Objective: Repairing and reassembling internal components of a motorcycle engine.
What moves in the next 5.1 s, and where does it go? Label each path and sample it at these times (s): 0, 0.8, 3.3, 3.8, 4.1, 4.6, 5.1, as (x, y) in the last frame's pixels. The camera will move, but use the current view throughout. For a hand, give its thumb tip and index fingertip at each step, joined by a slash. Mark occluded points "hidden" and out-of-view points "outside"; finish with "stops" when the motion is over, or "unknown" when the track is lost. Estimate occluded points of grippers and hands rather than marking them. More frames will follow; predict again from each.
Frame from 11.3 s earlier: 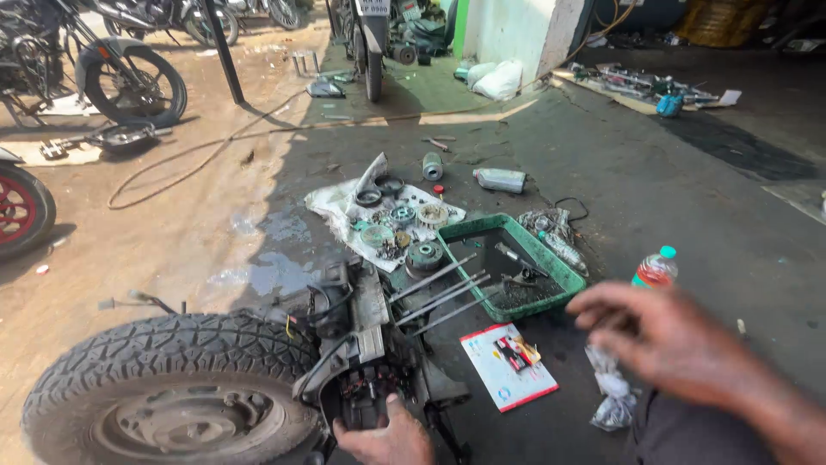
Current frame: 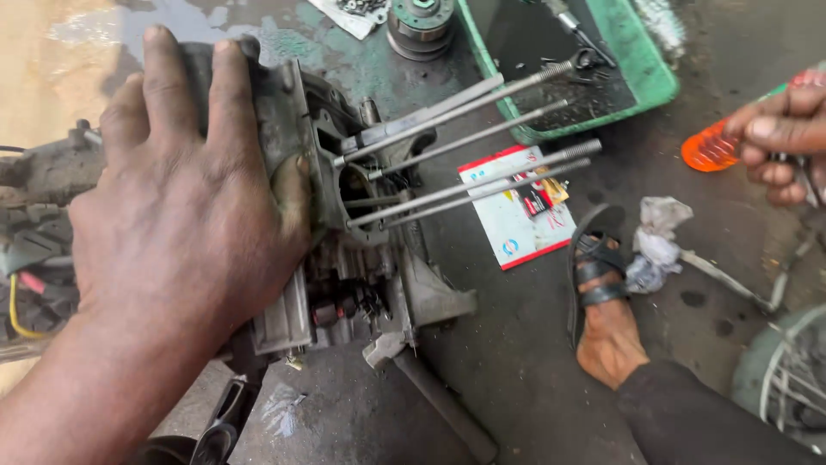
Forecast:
stator coil with copper windings: (346, 300) (346, 300) (400, 308) (355, 274) (350, 274) (346, 275) (347, 264)
bunch of small metal bolts: (803, 178) hidden (511, 350) stops
left hand: (287, 171)/(215, 43) (206, 163)/(167, 74) (376, 432)/(362, 384) (329, 382)/(267, 198) (321, 351)/(312, 211) (315, 315)/(321, 234) (327, 301)/(329, 226)
right hand: (753, 127)/(733, 135) (468, 361)/(467, 360) (788, 308)/(802, 296) (411, 308)/(420, 253) (380, 311)/(403, 270) (382, 285)/(407, 260) (379, 301)/(409, 263)

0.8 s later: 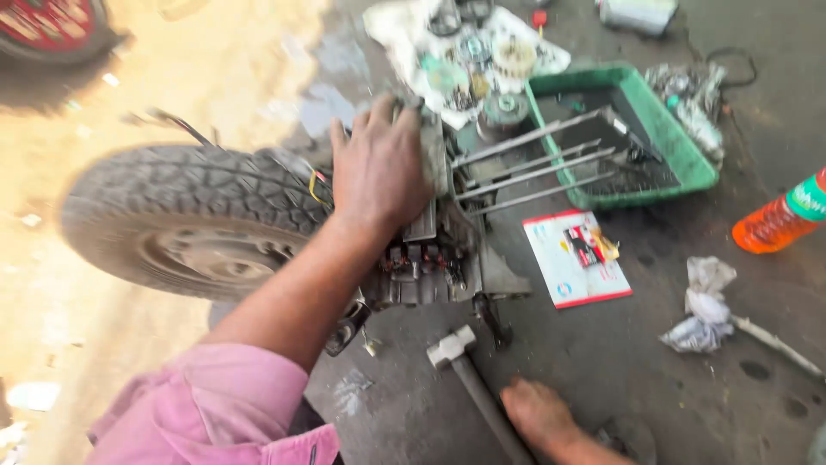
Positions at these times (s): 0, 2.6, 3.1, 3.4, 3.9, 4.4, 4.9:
stator coil with copper windings: (419, 262) (488, 275) (454, 263) (449, 264) stops
left hand: (408, 155)/(406, 114) (471, 309)/(463, 288) (442, 287)/(449, 162) (433, 280)/(457, 183) (437, 252)/(459, 195) (442, 251)/(462, 196) (442, 257)/(467, 204)
right hand: (512, 401)/(510, 400) (818, 375)/outside (486, 286)/(498, 251) (462, 289)/(483, 263) (468, 266)/(488, 253) (464, 279)/(489, 255) (468, 264)/(488, 260)

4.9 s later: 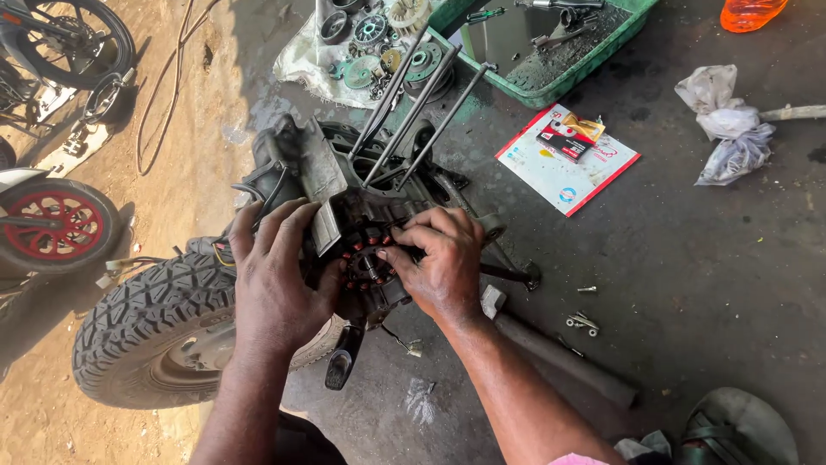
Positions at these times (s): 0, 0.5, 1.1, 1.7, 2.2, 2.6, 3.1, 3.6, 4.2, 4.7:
left hand: (334, 266)/(314, 204) (338, 267)/(302, 212) (342, 292)/(286, 208) (341, 283)/(280, 228) (350, 296)/(355, 297) (326, 265)/(371, 266) (321, 264)/(362, 270) (317, 265)/(355, 272) (321, 264)/(361, 270) (325, 260)/(362, 278)

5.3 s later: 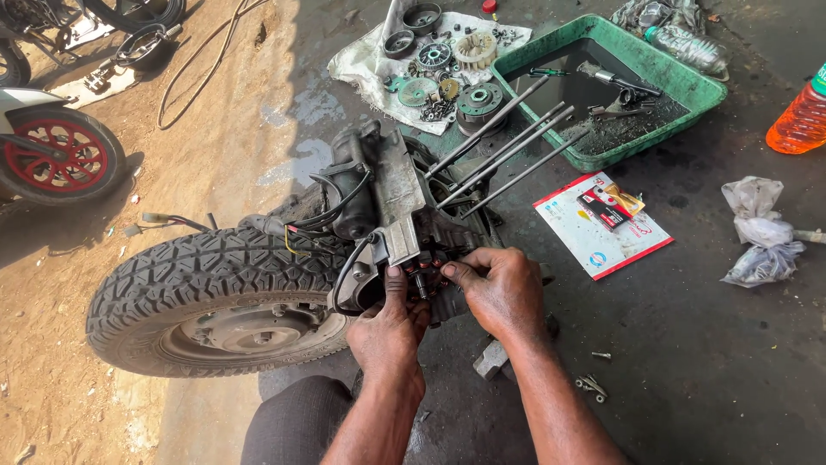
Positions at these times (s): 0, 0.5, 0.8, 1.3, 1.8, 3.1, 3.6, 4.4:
left hand: (392, 268)/(413, 293) (387, 270)/(409, 296) (391, 272)/(411, 296) (387, 272)/(405, 284) (395, 272)/(407, 292) (382, 276)/(414, 285) (385, 276)/(415, 286) (381, 269)/(422, 276)
right hand: (444, 268)/(456, 271) (439, 269)/(464, 270) (443, 279)/(497, 221) (444, 277)/(486, 224) (448, 280)/(493, 224) (437, 290)/(479, 236) (483, 263)/(491, 237) (436, 282)/(477, 224)

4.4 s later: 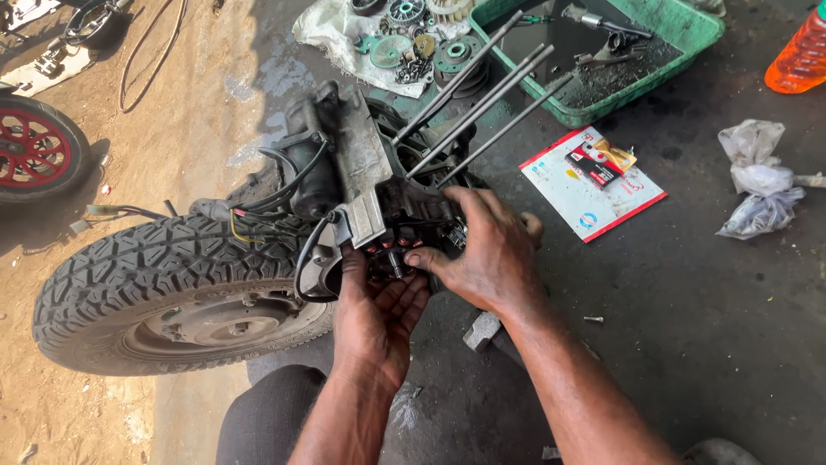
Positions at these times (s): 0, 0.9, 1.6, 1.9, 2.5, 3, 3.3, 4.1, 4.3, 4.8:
right hand: (407, 260)/(450, 194) (409, 247)/(452, 194) (408, 246)/(457, 199) (401, 249)/(455, 204) (429, 250)/(440, 216) (424, 275)/(432, 220) (415, 268)/(425, 241) (410, 251)/(435, 251) (413, 245)/(439, 250) (410, 248)/(443, 252)

